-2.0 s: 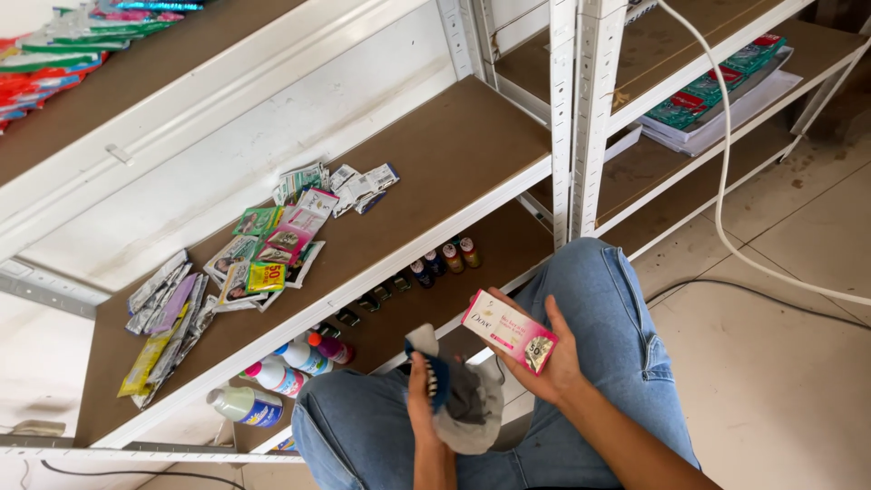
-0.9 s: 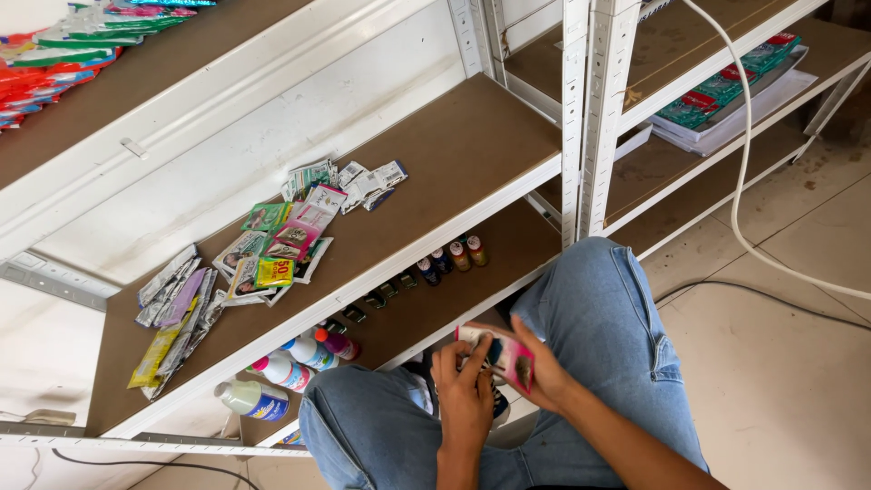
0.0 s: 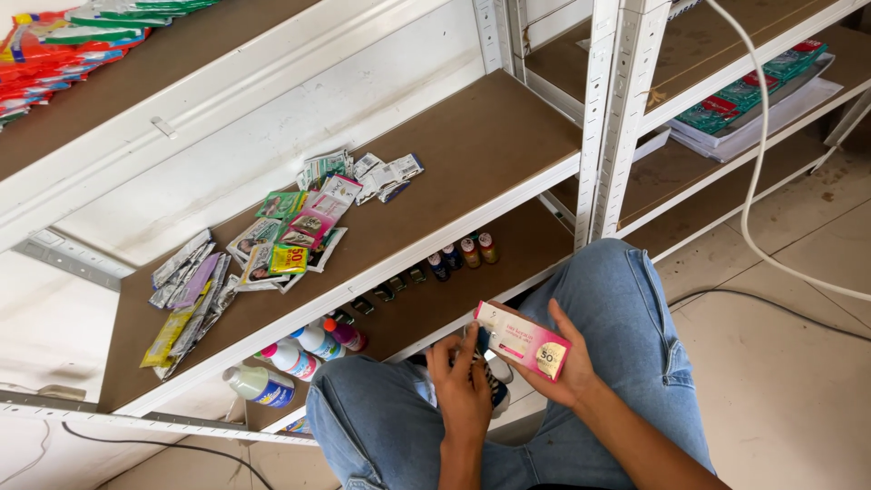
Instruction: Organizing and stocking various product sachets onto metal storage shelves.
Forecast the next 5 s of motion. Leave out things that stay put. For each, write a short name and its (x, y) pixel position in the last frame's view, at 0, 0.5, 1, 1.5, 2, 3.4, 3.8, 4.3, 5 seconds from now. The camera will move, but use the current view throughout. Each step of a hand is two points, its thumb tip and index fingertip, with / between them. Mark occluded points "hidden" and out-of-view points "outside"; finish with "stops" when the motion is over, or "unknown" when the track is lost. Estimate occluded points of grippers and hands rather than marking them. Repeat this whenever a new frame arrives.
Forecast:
pink and white Dove pack: (521, 340) (514, 345) (505, 356) (508, 357) (509, 352) (510, 341) (513, 336) (521, 325) (514, 341)
blue and gray striped cloth: (493, 369) (499, 371) (490, 374) (492, 375) (506, 369) (534, 389) (534, 391) (530, 390) (497, 373)
left hand: (479, 364)/(478, 327) (485, 370)/(494, 334) (479, 369)/(485, 330) (472, 367)/(472, 327) (490, 366)/(490, 326) (520, 384)/(544, 353) (519, 387)/(545, 359) (521, 387)/(547, 359) (486, 371)/(500, 335)
right hand: (554, 300)/(498, 309) (542, 310)/(495, 319) (524, 321)/(480, 327) (525, 321)/(478, 328) (534, 315)/(483, 322) (560, 304)/(488, 313) (567, 300)/(492, 307) (581, 296)/(514, 288) (570, 301)/(497, 303)

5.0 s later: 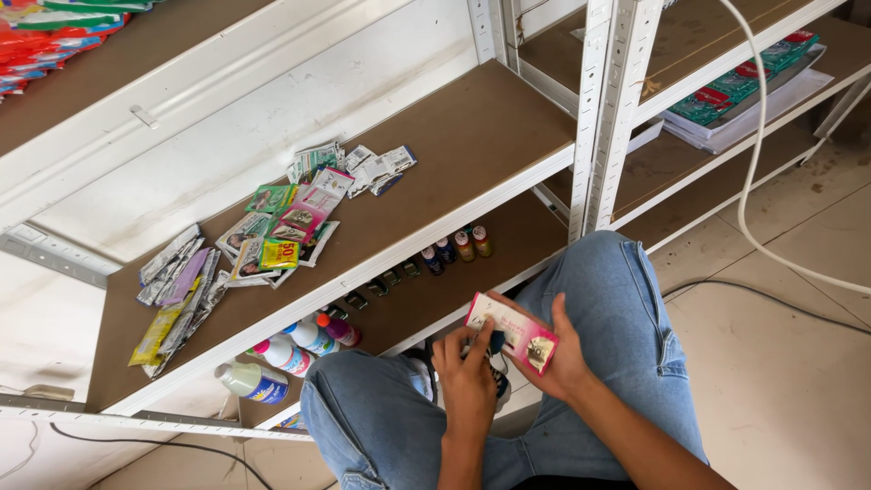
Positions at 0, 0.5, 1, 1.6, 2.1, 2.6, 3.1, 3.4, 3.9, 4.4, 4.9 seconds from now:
pink and white Dove pack: (512, 331) (505, 339) (508, 335) (502, 332) (520, 323) (496, 349) (521, 358) (539, 352) (534, 361) (538, 360) (517, 361)
blue and gray striped cloth: (495, 363) (499, 367) (499, 367) (517, 373) (517, 375) (476, 350) (491, 330) (502, 325) (505, 320) (508, 324) (481, 331)
left hand: (484, 361)/(497, 325) (487, 363)/(497, 325) (487, 365)/(498, 329) (506, 368)/(519, 335) (506, 374)/(525, 342) (473, 342)/(469, 320) (513, 338)/(487, 302) (535, 354)/(530, 322) (519, 339)/(496, 302) (522, 345)/(490, 309) (485, 334)/(461, 306)
right hand: (568, 290)/(494, 293) (541, 299)/(479, 311) (549, 294)/(484, 306) (546, 295)/(482, 305) (566, 287)/(501, 289) (521, 314)/(477, 315) (539, 304)/(485, 316) (558, 299)/(499, 310) (549, 307)/(494, 318) (555, 307)/(499, 318) (532, 312)/(480, 327)

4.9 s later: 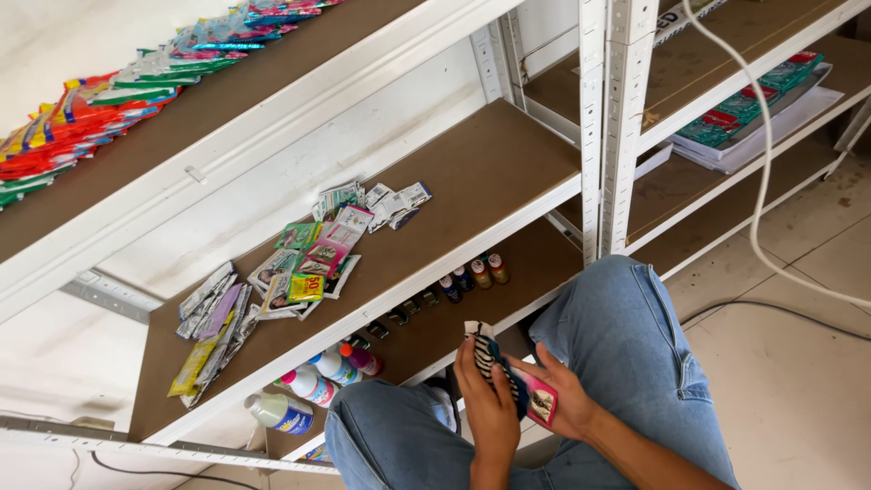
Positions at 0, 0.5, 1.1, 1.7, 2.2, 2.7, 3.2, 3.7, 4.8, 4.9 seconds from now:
pink and white Dove pack: (531, 392) (519, 368) (510, 360) (515, 345) (524, 345) (523, 348) (512, 347) (516, 346) (517, 360) (520, 358)
blue and gray striped cloth: (493, 362) (475, 373) (536, 388) (533, 380) (529, 391) (523, 382) (518, 371) (515, 375) (498, 366) (496, 374)
left hand: (497, 365)/(474, 337) (454, 362)/(455, 355) (518, 395)/(518, 369) (523, 395)/(518, 355) (530, 412)/(545, 374) (529, 406)/(544, 368) (523, 399)/(529, 354) (522, 400)/(530, 357) (504, 390)/(503, 345) (503, 392)/(504, 350)
right hand: (544, 342)/(494, 358) (558, 321)/(494, 336) (539, 336)/(503, 349) (556, 325)/(505, 334) (565, 317)/(505, 320) (567, 319)/(506, 323) (559, 322)/(502, 330) stops

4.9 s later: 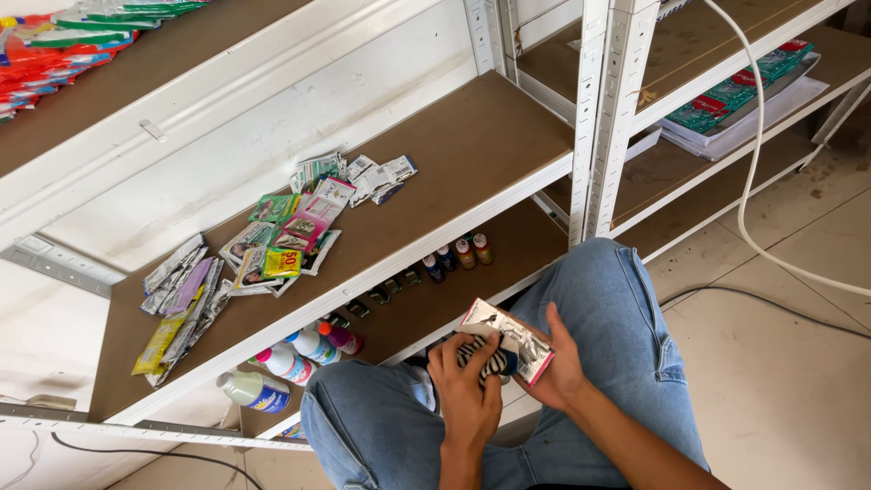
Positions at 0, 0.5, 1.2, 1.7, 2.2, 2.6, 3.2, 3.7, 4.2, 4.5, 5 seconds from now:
pink and white Dove pack: (509, 340) (512, 341) (505, 346) (509, 354) (503, 359) (517, 320) (521, 314) (508, 316) (496, 311) (486, 324) (509, 337)
blue and gray striped cloth: (486, 357) (472, 350) (468, 347) (486, 350) (475, 356) (543, 373) (542, 373) (531, 372) (534, 369) (503, 361) (510, 359)
left hand: (492, 375)/(494, 333) (486, 374)/(474, 324) (486, 368)/(468, 321) (493, 372)/(481, 322) (480, 364)/(457, 321) (541, 397)/(547, 345) (544, 395)/(543, 335) (531, 394)/(532, 336) (535, 388)/(525, 326) (505, 361)/(475, 313) (513, 371)/(495, 315)
right hand: (548, 305)/(490, 314) (560, 301)/(496, 316) (541, 312)/(488, 323) (526, 327)/(484, 330) (523, 328)/(478, 330) (564, 299)/(502, 303) (568, 299)/(510, 306) (562, 305)/(510, 305) (557, 312)/(506, 313) (533, 329)/(487, 333) (549, 315)/(494, 317)

